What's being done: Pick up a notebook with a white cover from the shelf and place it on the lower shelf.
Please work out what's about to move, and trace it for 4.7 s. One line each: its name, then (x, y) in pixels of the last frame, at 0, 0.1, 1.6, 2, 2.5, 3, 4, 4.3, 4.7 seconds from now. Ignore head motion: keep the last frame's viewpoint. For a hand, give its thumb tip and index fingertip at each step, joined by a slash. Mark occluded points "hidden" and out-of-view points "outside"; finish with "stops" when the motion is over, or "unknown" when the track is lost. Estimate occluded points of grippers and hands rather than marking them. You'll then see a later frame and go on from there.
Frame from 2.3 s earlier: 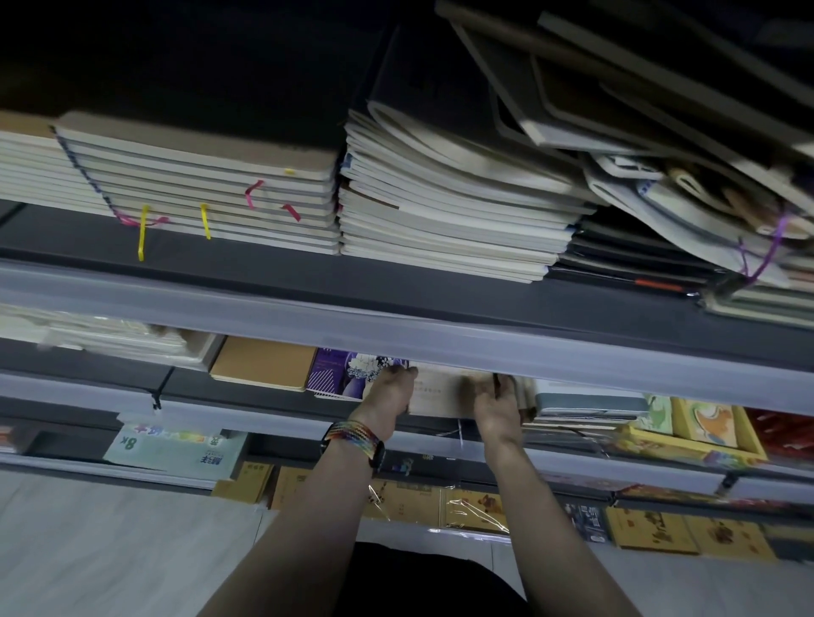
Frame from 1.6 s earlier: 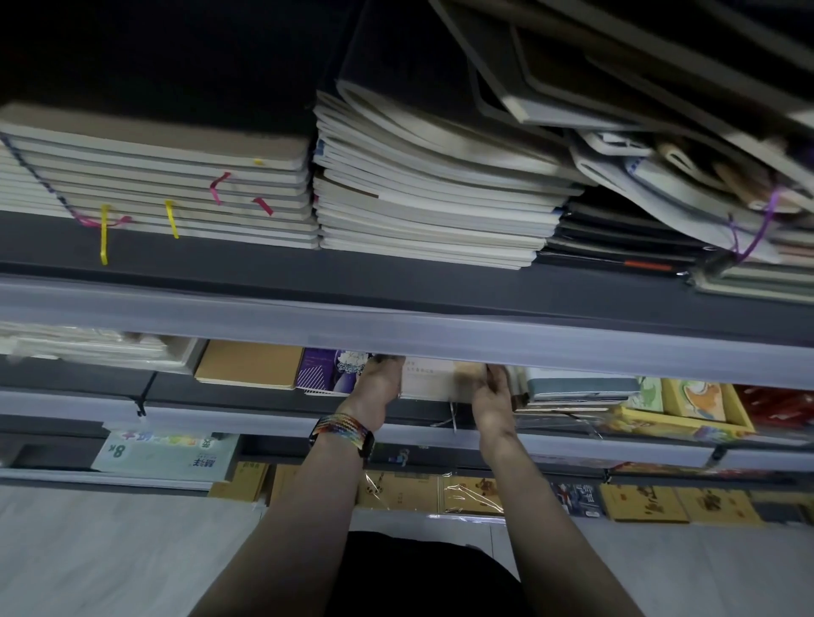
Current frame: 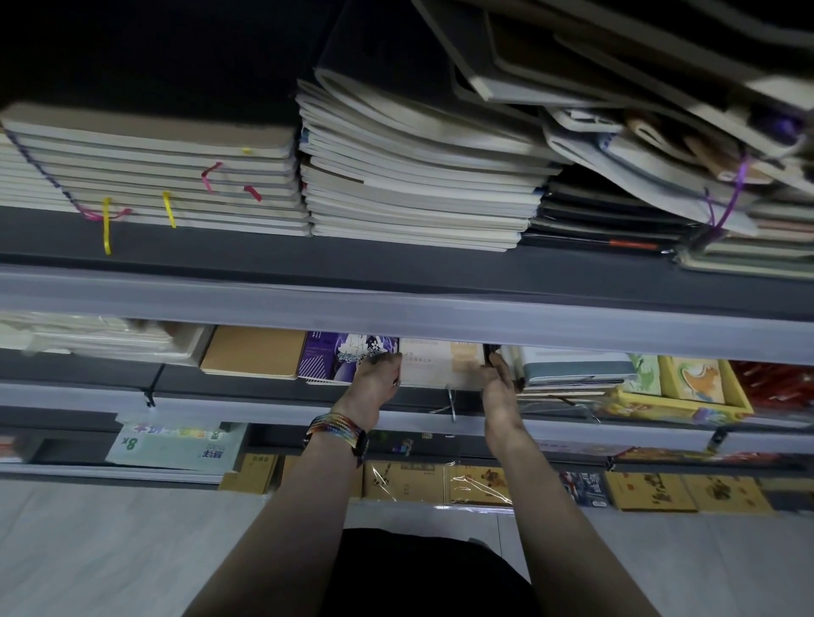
left hand: (400, 361)/(404, 361) (400, 362)/(407, 363) (400, 401)/(402, 375) (388, 398)/(396, 381) (311, 389)/(307, 370) (309, 389)/(311, 372) (311, 381)/(313, 377) (309, 376)/(311, 374) (314, 383)/(310, 371)

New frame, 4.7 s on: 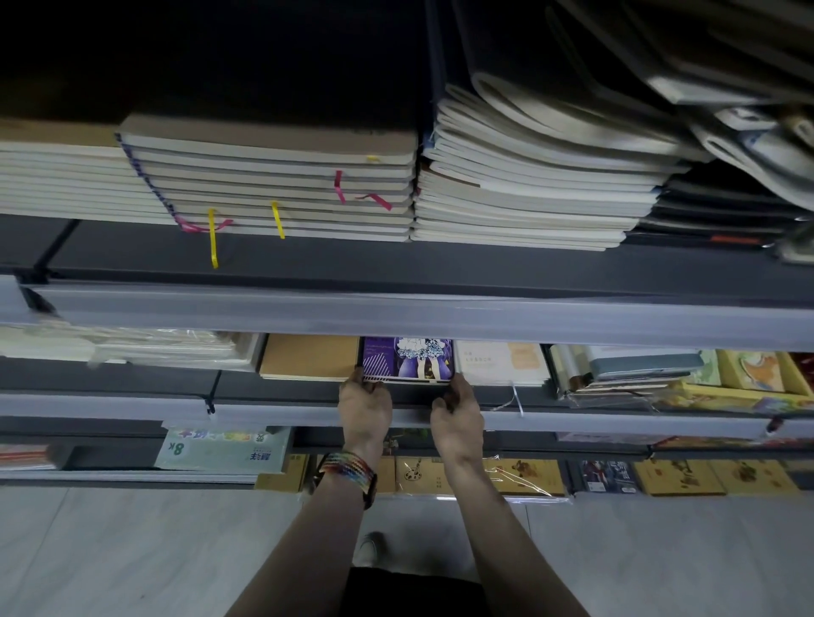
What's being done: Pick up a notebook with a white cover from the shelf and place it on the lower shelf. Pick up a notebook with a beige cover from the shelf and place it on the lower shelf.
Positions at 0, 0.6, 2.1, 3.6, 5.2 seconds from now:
left hand: (376, 385)/(369, 372) (380, 385)/(370, 374) (286, 452)/(295, 409) outside unknown
right hand: (440, 399)/(447, 372) (438, 399)/(444, 375) (625, 466)/(623, 433) outside unknown

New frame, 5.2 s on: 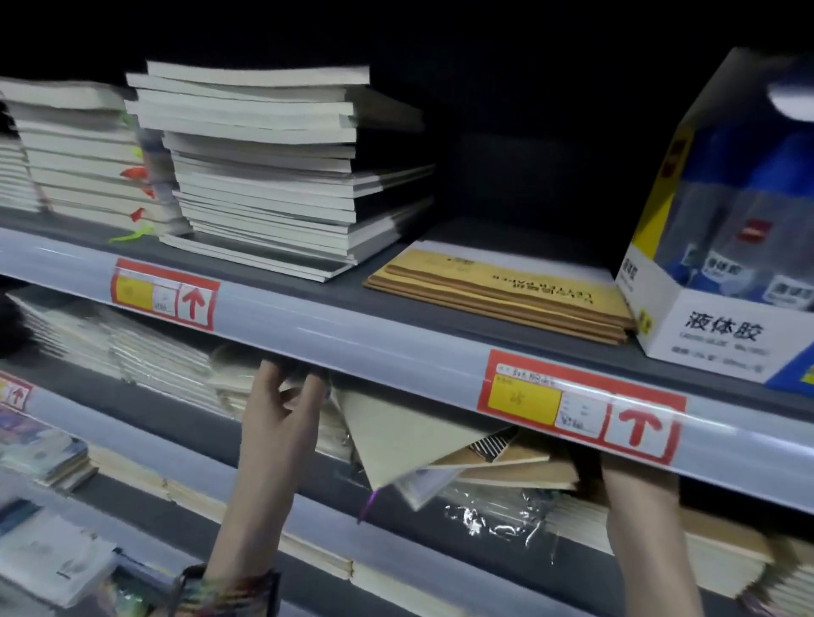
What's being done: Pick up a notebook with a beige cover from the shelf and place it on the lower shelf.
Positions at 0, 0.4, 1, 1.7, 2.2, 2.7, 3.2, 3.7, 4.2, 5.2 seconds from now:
beige notebook with hand drawing: (420, 417) hidden hidden (402, 501) outside outside outside outside outside outside

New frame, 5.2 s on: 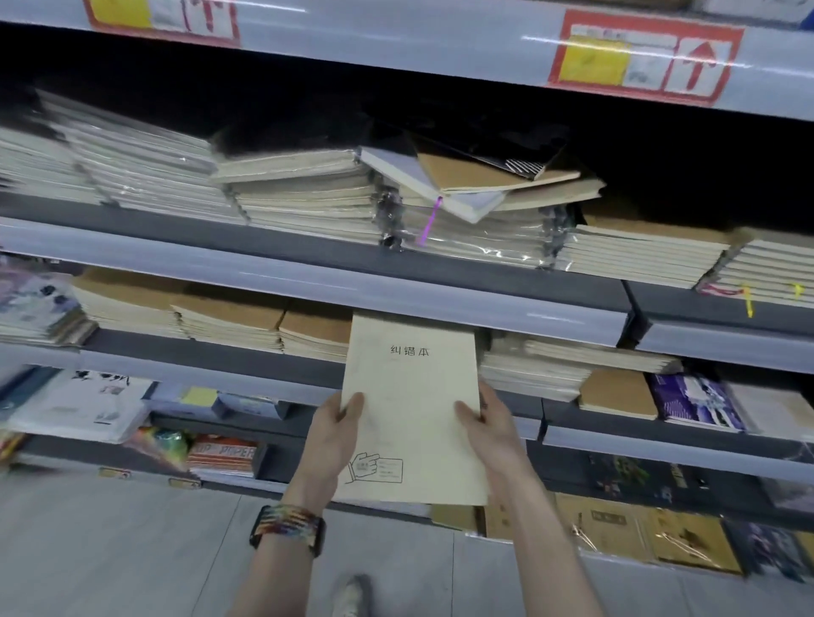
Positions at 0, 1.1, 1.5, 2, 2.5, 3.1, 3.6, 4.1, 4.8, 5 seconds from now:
beige notebook with hand drawing: (411, 405) (405, 347) (403, 344) (407, 347) (415, 349) (424, 346) stops
left hand: (357, 393)/(368, 396) (364, 343)/(360, 328) (361, 357)/(363, 342) (370, 357)/(364, 337) (376, 351)/(367, 336) (388, 345)/(376, 334) (384, 350)/(379, 336) (385, 351)/(380, 333) (379, 365)/(378, 337) (382, 359)/(380, 341)
right hand: (459, 405)/(458, 381) (436, 345)/(450, 339) (416, 374)/(445, 336) (437, 387)/(456, 372) (445, 377)/(474, 359) (453, 382)/(471, 364) (452, 387)/(462, 371) (451, 384)/(461, 368) (438, 376)/(464, 362) (446, 379)/(472, 367)

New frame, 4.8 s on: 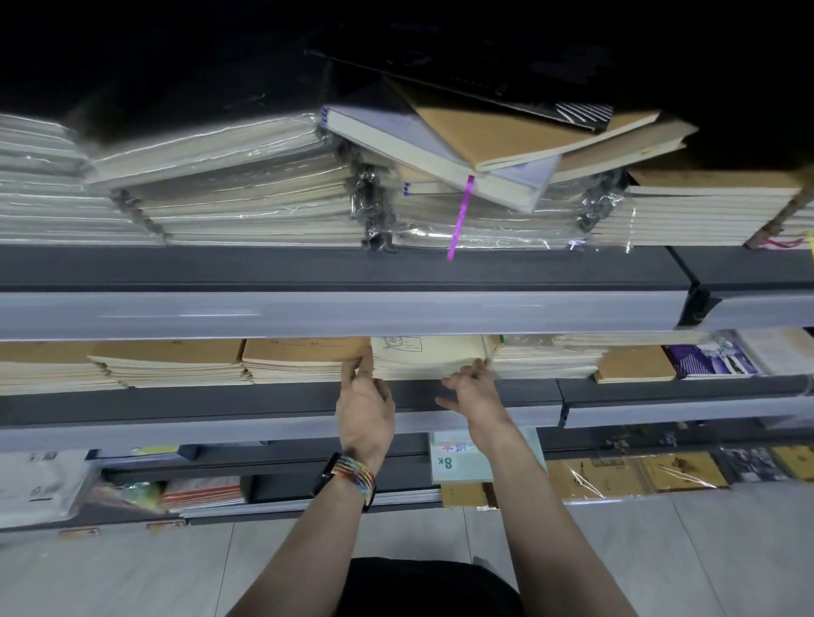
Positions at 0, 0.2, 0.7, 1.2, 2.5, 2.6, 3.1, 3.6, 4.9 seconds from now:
left hand: (375, 382)/(368, 347) (378, 374)/(371, 352) (378, 364)/(370, 349) (380, 364)/(366, 348) (385, 363)/(374, 353) (391, 364)/(373, 353) (393, 367)/(369, 346) (388, 378)/(369, 348) (438, 404)/(418, 352)
right hand: (445, 381)/(470, 356) (455, 382)/(480, 361) (463, 394)/(478, 363) (462, 395)/(478, 366) (458, 391)/(473, 366) (458, 391)/(473, 365) (460, 390)/(475, 365) (459, 392)/(479, 364) (591, 384)/(595, 346)

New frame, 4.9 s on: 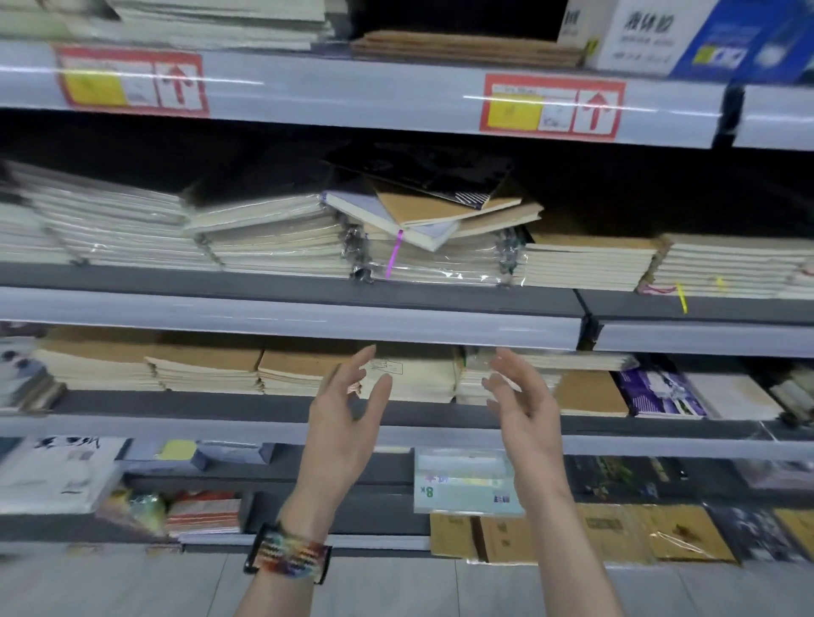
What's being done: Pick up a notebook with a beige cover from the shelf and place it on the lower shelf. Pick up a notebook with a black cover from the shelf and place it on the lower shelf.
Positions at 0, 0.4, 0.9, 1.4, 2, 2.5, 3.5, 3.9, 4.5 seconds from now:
black notebook with anime girl: (426, 169) (426, 169) (426, 169) (426, 169) (440, 195) (445, 201) (573, 318) (619, 443) (769, 448)
left hand: (385, 378)/(376, 345) (376, 347)/(363, 302) (361, 272)/(353, 231) (334, 202)/(327, 168) (353, 159)/(332, 192) (352, 165)/(346, 199) (472, 284)/(452, 229) (590, 313)/(563, 243) (788, 441)/(780, 408)
right hand: (495, 374)/(497, 346) (521, 350)/(525, 317) (526, 285)/(532, 249) (498, 219)/(504, 180) (480, 189)/(485, 191) (517, 222)/(545, 180) (694, 376)/(719, 346) (711, 453)/(704, 415) outside

